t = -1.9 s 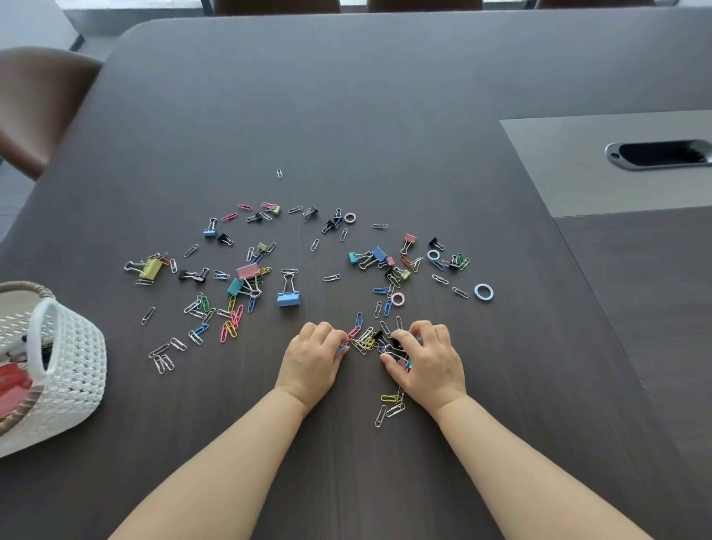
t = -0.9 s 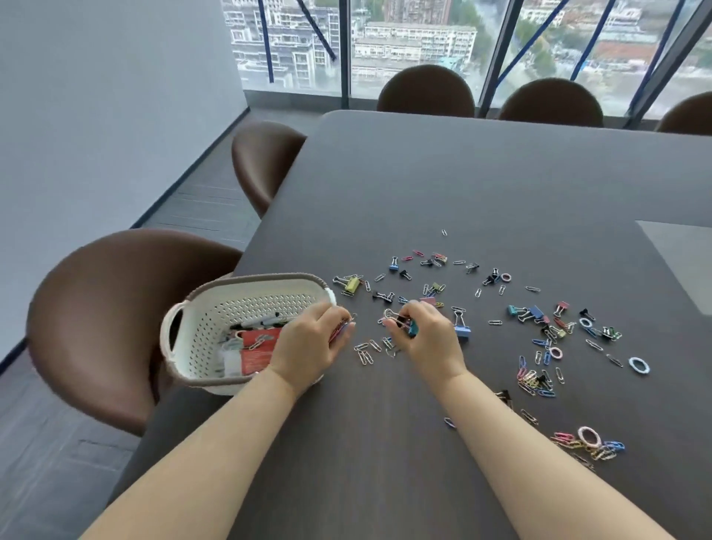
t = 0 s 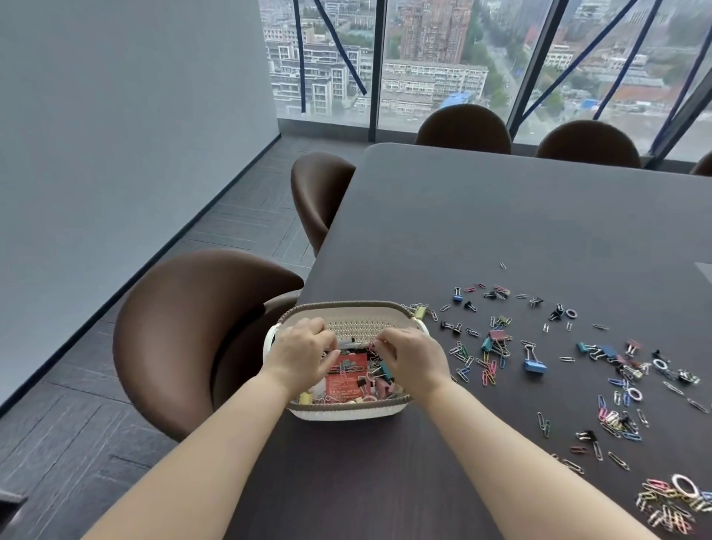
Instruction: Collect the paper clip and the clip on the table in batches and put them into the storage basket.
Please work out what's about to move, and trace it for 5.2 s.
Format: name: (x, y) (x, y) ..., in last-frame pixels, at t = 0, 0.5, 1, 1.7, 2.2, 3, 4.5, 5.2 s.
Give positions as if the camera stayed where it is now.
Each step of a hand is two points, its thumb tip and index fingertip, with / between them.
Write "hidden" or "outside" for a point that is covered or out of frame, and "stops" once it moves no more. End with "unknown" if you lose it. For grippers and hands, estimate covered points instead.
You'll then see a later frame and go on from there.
handful of clips with blue binder clip: (534, 364) (534, 364) (534, 364) (534, 364) (569, 393) (569, 383) (570, 403) (547, 383)
handful of clips and rings: hidden hidden hidden (658, 389) (660, 390) (654, 407) (625, 414) (604, 405)
left hand: (335, 358)/(328, 354) (510, 402)/(507, 383) (627, 522)/(587, 444) (621, 415)/(577, 360) (614, 396)/(585, 360) (600, 385)/(579, 375) (603, 402)/(590, 389) (595, 387)/(564, 373)
right hand: (378, 337)/(379, 344) (552, 401)/(560, 380) (655, 533)/outside (642, 431)/(689, 395) (636, 400)/(661, 365) (648, 405)/(637, 379) (639, 400)/(649, 412) (610, 393)/(627, 405)

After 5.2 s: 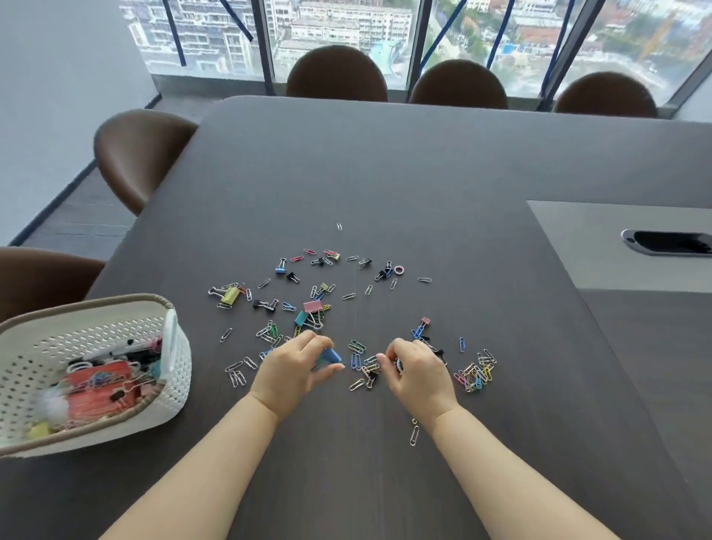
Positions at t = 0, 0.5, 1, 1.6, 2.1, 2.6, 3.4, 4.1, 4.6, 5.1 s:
handful of clips with blue binder clip: (329, 355) (94, 357) (53, 410) (53, 410) (53, 410) (53, 410) (53, 410) hidden hidden hidden
handful of clips and rings: (397, 364) (195, 355) (135, 390) (135, 390) (135, 390) hidden hidden hidden hidden hidden
handful of mixed clips: hidden hidden hidden hidden (275, 344) (275, 344) (293, 322) (312, 311) (292, 311) (295, 306)
handful of dark mixed clips: hidden hidden hidden hidden (364, 367) (364, 367) (360, 338) (357, 320) (359, 303) (353, 297)
left hand: (345, 358)/(329, 346) (78, 374)/(62, 351) outside (50, 370)/(64, 371) (285, 437)/(290, 385) (303, 417)/(283, 367) (318, 337)/(302, 294) (321, 320)/(315, 289) (305, 313)/(292, 286) (306, 307)/(295, 298)
right hand: (379, 358)/(393, 367) (128, 353)/(152, 364) (34, 350)/(81, 352) (120, 351)/(133, 346) (349, 425)/(371, 389) (378, 441)/(411, 391) (341, 337)/(369, 300) (334, 333)/(358, 288) (339, 306)/(375, 268) (346, 296)/(352, 284)

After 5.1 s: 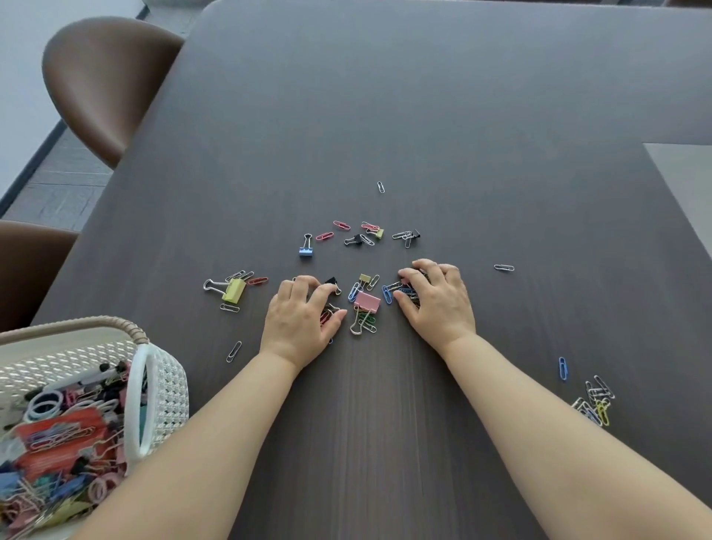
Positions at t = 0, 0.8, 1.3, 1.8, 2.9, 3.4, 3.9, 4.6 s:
handful of mixed clips: (328, 306) (314, 353) outside outside hidden hidden hidden hidden
handful of dark mixed clips: (405, 291) (418, 342) (224, 393) outside (64, 477) hidden hidden hidden
handful of clips with pink binder clip: (367, 303) (367, 303) (367, 303) (367, 303) (367, 303) (367, 303) (367, 303) (385, 303)
left hand: (344, 310)/(326, 293) (336, 369)/(296, 360) outside/(42, 398) outside (263, 493)/(273, 431) (371, 412)/(340, 351) (460, 387)/(420, 312) (405, 311)/(380, 264)
right hand: (397, 292)/(404, 274) (397, 333)/(423, 347) (183, 386)/(207, 412) outside (370, 437)/(389, 375) (485, 447)/(514, 393) (501, 387)/(560, 343) (476, 280)/(504, 251)

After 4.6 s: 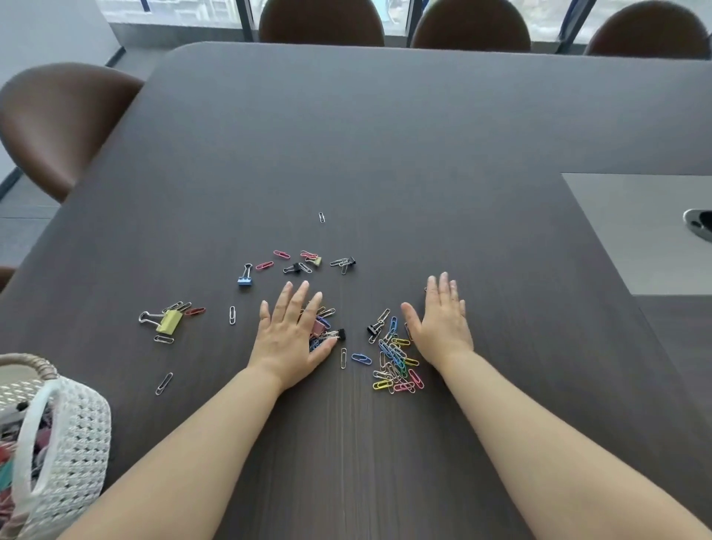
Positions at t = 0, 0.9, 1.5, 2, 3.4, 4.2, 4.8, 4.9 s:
handful of clips with yellow binder clip: (168, 322) (168, 322) (182, 322) (269, 370) (308, 359) (303, 371) (120, 397) (45, 409)
handful of clips with pink binder clip: (319, 328) (314, 326) (314, 326) (323, 355) (369, 353) (377, 384) (271, 367) (202, 373)
left hand: (334, 336)/(317, 291) (287, 288)/(299, 263) (206, 308)/(170, 285) (272, 393)/(277, 344) (324, 363)/(311, 324) (309, 378)/(296, 368) (74, 431)/(38, 449) outside
right hand: (406, 303)/(432, 275) (325, 271)/(317, 251) (285, 272)/(296, 238) (318, 369)/(308, 332) (337, 370)/(359, 322) (362, 387)/(383, 381) (230, 396)/(246, 418) (147, 408)/(152, 438)

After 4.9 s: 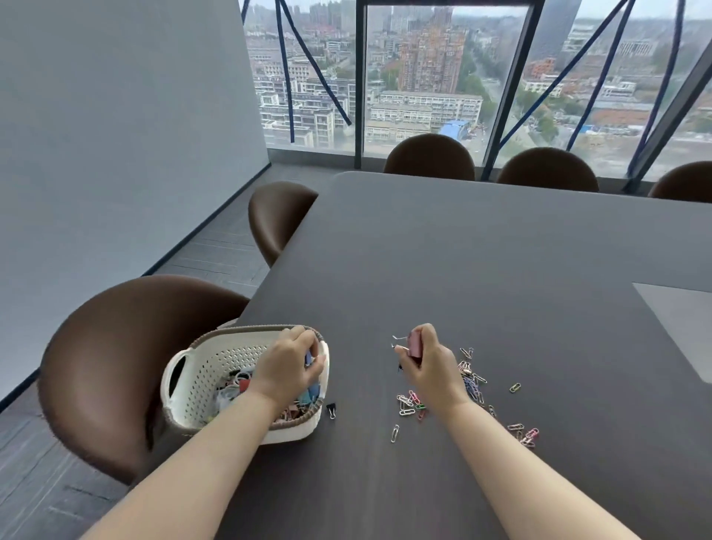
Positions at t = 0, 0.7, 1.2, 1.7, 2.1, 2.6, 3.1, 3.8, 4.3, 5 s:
handful of clips with yellow binder clip: (309, 359) (246, 369) stops
handful of clips with pink binder clip: (415, 344) (276, 354) (233, 404) stops
handful of colored paper clips: (411, 405) (411, 405) (411, 405) (411, 405) (411, 405) (411, 405) (425, 397) (435, 389) (436, 395) (438, 399)
handful of mostly blue paper clips: hidden (460, 379) (460, 379) (460, 379) (460, 379) (460, 379) (460, 379) (460, 388) (464, 392) (465, 396)
left hand: (322, 354)/(311, 356) (202, 377)/(208, 382) (206, 385)/(206, 395) (308, 394)/(313, 381) (365, 439)/(346, 399) (410, 446)/(396, 420) (442, 414)/(425, 365) (446, 395)/(443, 369) (445, 390)/(440, 384) (449, 398)/(426, 402)
right hand: (400, 349)/(419, 353) (246, 362)/(261, 332) (256, 364)/(260, 356) (373, 380)/(372, 354) (442, 435)/(444, 403) (461, 431)/(467, 407) (459, 419)/(495, 379) (469, 393)/(460, 370) (459, 392)/(472, 375) (465, 395)/(479, 398)

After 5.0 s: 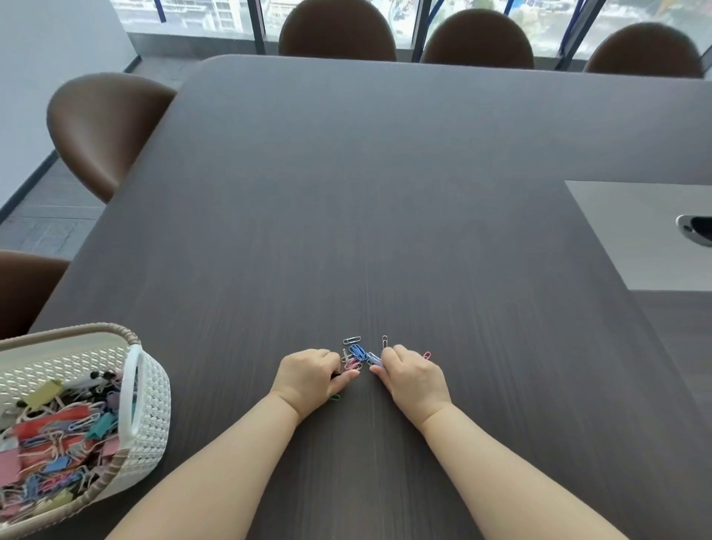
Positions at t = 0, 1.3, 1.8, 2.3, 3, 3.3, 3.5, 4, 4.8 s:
handful of colored paper clips: (343, 369) (15, 423) outside hidden hidden hidden hidden hidden hidden
handful of mostly blue paper clips: (375, 360) (181, 402) (13, 415) outside hidden hidden hidden hidden hidden
small pile of paper clips: hidden (353, 380) (353, 380) (353, 380) (353, 380) (353, 380) (353, 380) (359, 368) (375, 383)
left hand: (354, 369)/(326, 378) (0, 425)/(28, 411) outside outside (214, 492)/(226, 450) (304, 458)/(288, 399) (330, 436)/(308, 381) (344, 390)/(331, 347) (359, 394)/(357, 374)
right hand: (373, 362)/(391, 362) (176, 405)/(199, 433) outside/(1, 398) outside/(3, 379) (312, 432)/(319, 391) (401, 448)/(427, 395) (401, 429)/(442, 381) (367, 351)/(365, 313) (370, 400)/(395, 334)

